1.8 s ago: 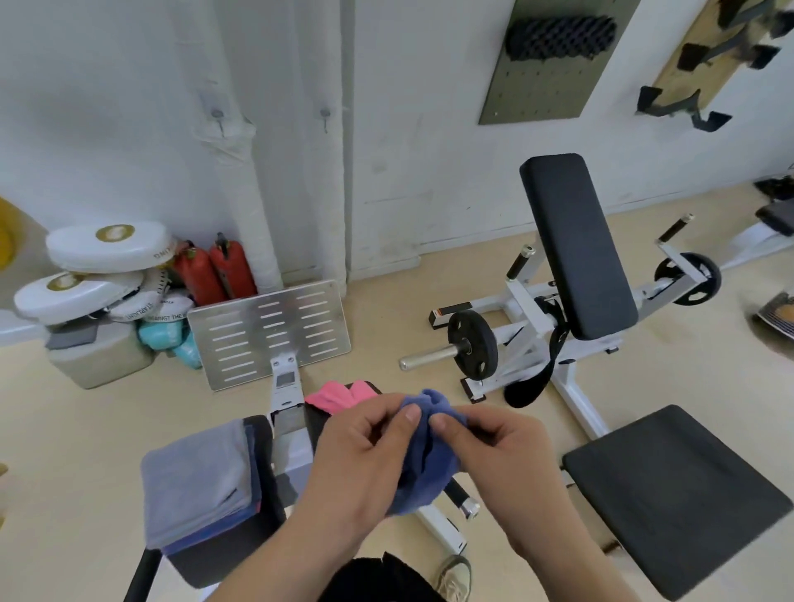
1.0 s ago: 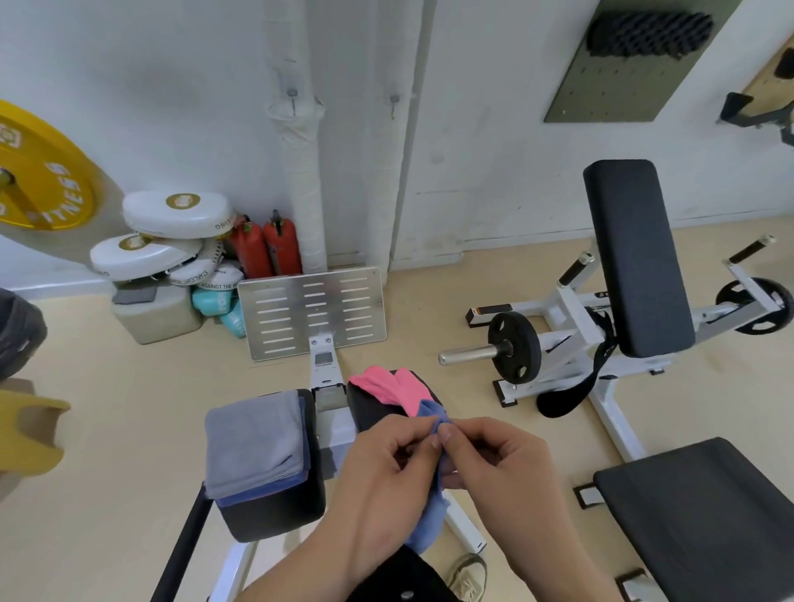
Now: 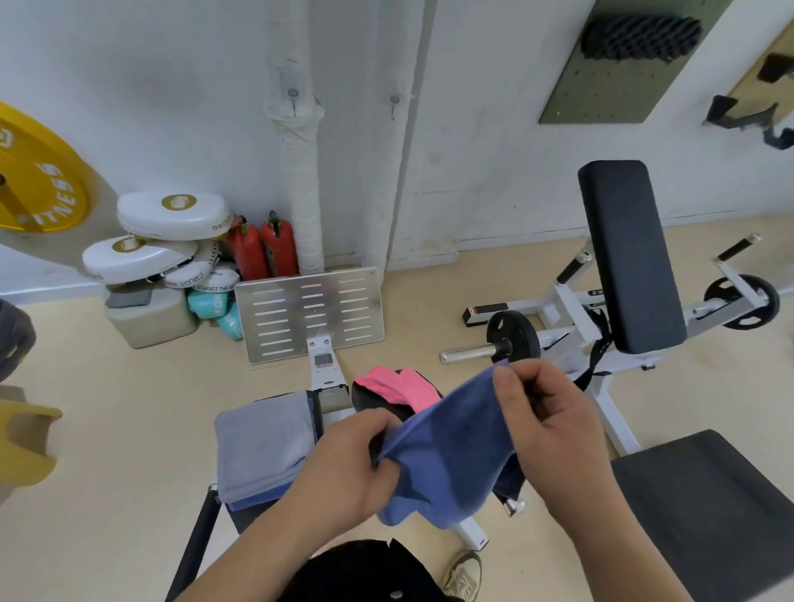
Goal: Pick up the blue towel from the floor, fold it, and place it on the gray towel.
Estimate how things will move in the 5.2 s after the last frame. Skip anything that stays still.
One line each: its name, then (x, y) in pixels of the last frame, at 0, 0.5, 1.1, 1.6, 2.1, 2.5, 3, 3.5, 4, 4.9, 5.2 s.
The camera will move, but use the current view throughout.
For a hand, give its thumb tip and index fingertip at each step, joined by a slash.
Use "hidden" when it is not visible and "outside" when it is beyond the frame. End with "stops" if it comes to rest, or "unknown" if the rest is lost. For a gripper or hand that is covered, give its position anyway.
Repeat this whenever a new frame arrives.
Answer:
blue towel: (453, 447) (507, 433) (513, 496) (507, 493) (511, 479) (498, 474) (514, 458) (503, 434) (523, 382) (571, 423) (592, 441)
left hand: (378, 463)/(396, 452) (405, 465)/(399, 472) (443, 469)/(459, 468) (438, 497)/(433, 497) (450, 484)/(459, 491) (445, 450)/(458, 446) (405, 465)/(404, 469) (389, 408)/(376, 418) (391, 380)/(376, 389) (496, 447)/(497, 454) (505, 444)/(508, 456)
right hand: (501, 373)/(495, 388) (584, 380)/(568, 389) (576, 427)/(550, 443) (586, 435)/(566, 454) (568, 428)/(549, 447) (554, 422)/(535, 444) (598, 400)/(581, 413) (633, 389)/(614, 396) (628, 322)/(607, 338) (620, 364)/(614, 385) (621, 367)/(630, 389)

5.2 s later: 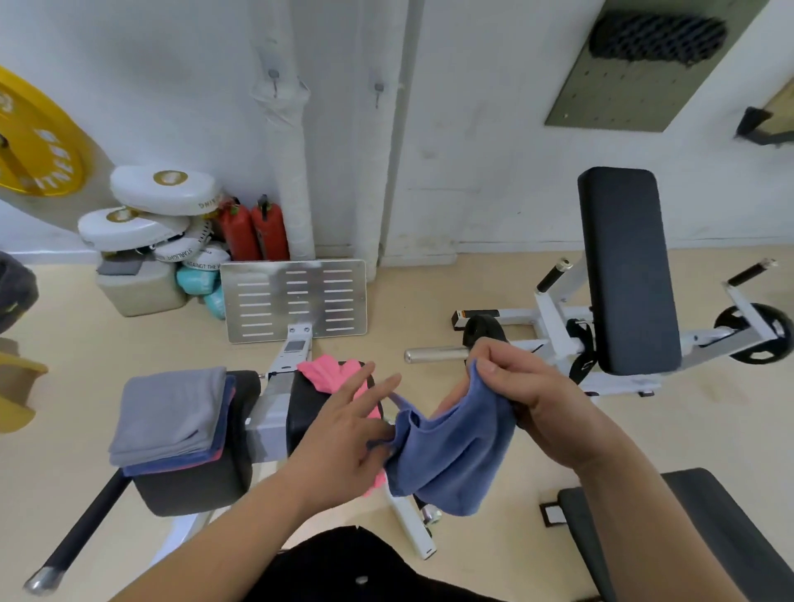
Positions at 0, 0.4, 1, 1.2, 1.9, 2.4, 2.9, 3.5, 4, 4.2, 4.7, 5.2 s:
blue towel: (453, 447) (463, 432) (419, 394) (413, 390) (370, 421) (369, 445) (389, 447) (388, 454) (409, 456) (399, 424) (395, 428) (369, 427)
left hand: (383, 442)/(383, 455) (359, 444)/(362, 449) (312, 409)/(306, 404) (294, 404)/(305, 382) (288, 362)/(274, 395) (360, 398)/(377, 401) (391, 412)/(404, 406) (329, 337)/(350, 324) (350, 422)/(337, 387) (373, 463)/(363, 405) (349, 406)/(370, 400) (337, 382)/(349, 370)
right hand: (468, 365)/(481, 392) (534, 338)/(535, 365) (531, 317)/(515, 323) (525, 312)/(511, 319) (477, 328)/(466, 345) (377, 395)/(373, 391) (394, 394)/(388, 425) (426, 432)/(403, 434) (438, 401)/(461, 389) (425, 417)/(433, 373) (446, 437)/(427, 390) (408, 422)/(424, 400)

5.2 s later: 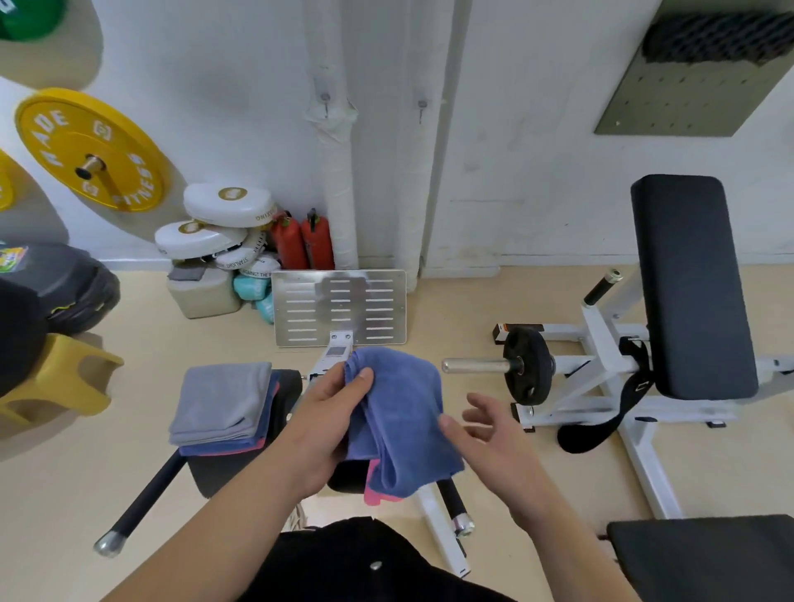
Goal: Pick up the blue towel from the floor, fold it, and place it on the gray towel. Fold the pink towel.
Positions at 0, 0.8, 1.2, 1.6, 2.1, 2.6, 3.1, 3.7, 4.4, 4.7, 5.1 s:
blue towel: (399, 420) (336, 431) (365, 433) (353, 420) (266, 383) (174, 321) (159, 359) (160, 367) (201, 351) stops
pink towel: (375, 489) (375, 489) (375, 489) (375, 489) (375, 489) (375, 489) (375, 489) (375, 489) (340, 352) (358, 349) (326, 289)
left hand: (370, 374)/(383, 363) (345, 407)/(353, 405) (345, 409)/(352, 400) (362, 411)/(380, 415) (278, 382)/(285, 375) (189, 365)/(200, 357) (163, 408)/(165, 400) (190, 414)/(209, 372) (311, 395)/(323, 390) (319, 400)/(330, 396) (337, 360)/(343, 348)
right hand: (438, 418)/(456, 399) (353, 498)/(366, 430) (415, 421)/(414, 438) (363, 454)/(361, 413) (341, 394)/(335, 387) (260, 369)/(258, 362) (237, 414)/(247, 418) (224, 416)/(236, 364) (376, 399)/(377, 401) (384, 396)/(386, 399) (381, 318)/(385, 322)

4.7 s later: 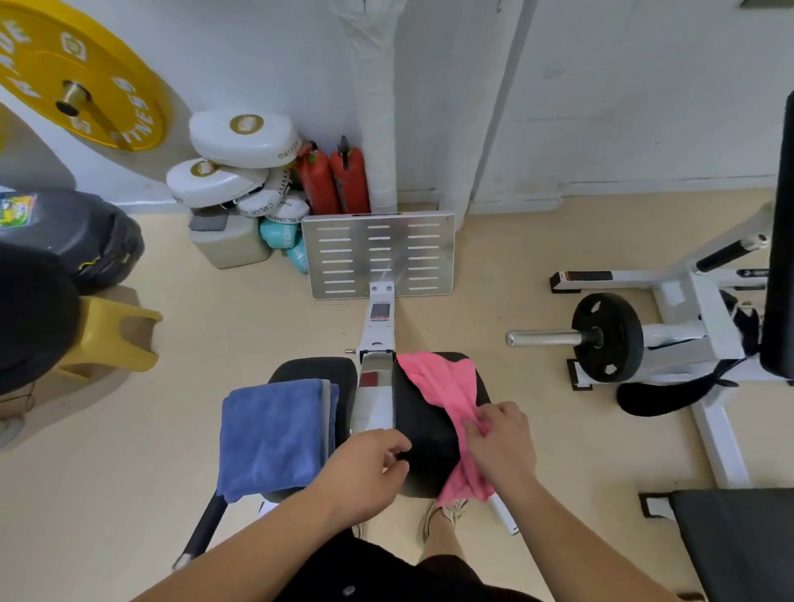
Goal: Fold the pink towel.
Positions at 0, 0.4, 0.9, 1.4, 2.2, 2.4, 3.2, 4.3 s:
pink towel: (457, 410) (468, 430) (462, 424) (495, 447) (507, 389) (508, 442) (450, 404) (462, 448)
left hand: (403, 458)/(411, 443) (428, 421)/(433, 401) (441, 394)/(443, 394) (508, 401)/(546, 388) (440, 363)/(410, 367) (507, 405)/(520, 396) (399, 341)/(413, 334) (475, 410)/(478, 394)
right hand: (469, 425)/(471, 428) (502, 390)/(508, 396) (518, 415)/(522, 416) (540, 401)/(515, 378) (621, 385)/(614, 386) (552, 369)/(533, 378) (549, 413)/(528, 419) (490, 401)/(478, 397)

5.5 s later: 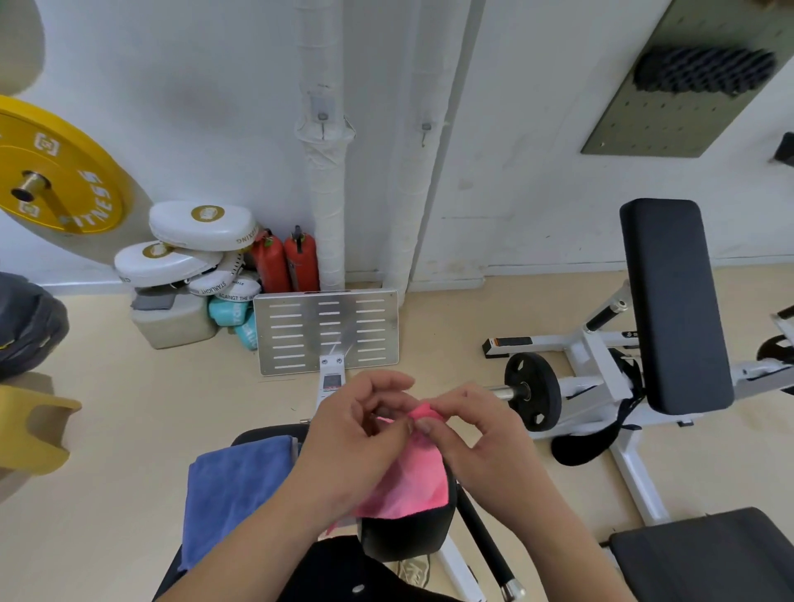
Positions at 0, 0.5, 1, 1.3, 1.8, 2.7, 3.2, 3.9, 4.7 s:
pink towel: (414, 472) (406, 473) (492, 505) (566, 518) (641, 548) (655, 595) outside (621, 594) (587, 576)
left hand: (405, 422)/(411, 386) (383, 473)/(382, 470) (406, 475)/(411, 475) (422, 512)/(437, 515) (559, 577)/(538, 555) (556, 569)/(544, 557) (543, 570)/(542, 585) (500, 544)/(521, 551) (465, 508)/(465, 516)
right hand: (420, 419)/(415, 410) (446, 420)/(443, 427) (578, 425)/(571, 434) (648, 427)/(632, 438) (705, 470)/(687, 480) (756, 535)/(732, 549) (778, 569)/(765, 582) (766, 529)/(753, 535) (729, 537)/(711, 542)

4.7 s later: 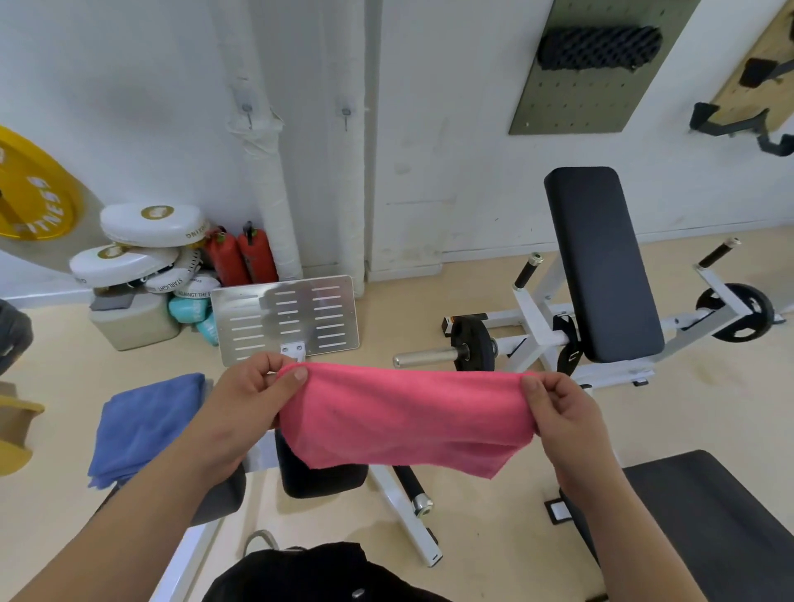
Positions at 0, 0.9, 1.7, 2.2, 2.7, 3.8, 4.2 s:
pink towel: (407, 417) (381, 451) (369, 435) (367, 429) (395, 468) (339, 441) (239, 488)
left hand: (301, 369)/(304, 378) (379, 413)/(393, 401) (363, 406)/(374, 402) (303, 356)/(315, 350) (347, 446)/(332, 423) (292, 449)/(299, 439) (170, 462)/(178, 461)
right hand: (529, 378)/(518, 385) (389, 406)/(390, 414) (422, 403)/(430, 379) (412, 404)/(403, 424) (401, 444)/(410, 410) (372, 420)/(377, 414) (273, 417)/(264, 442)

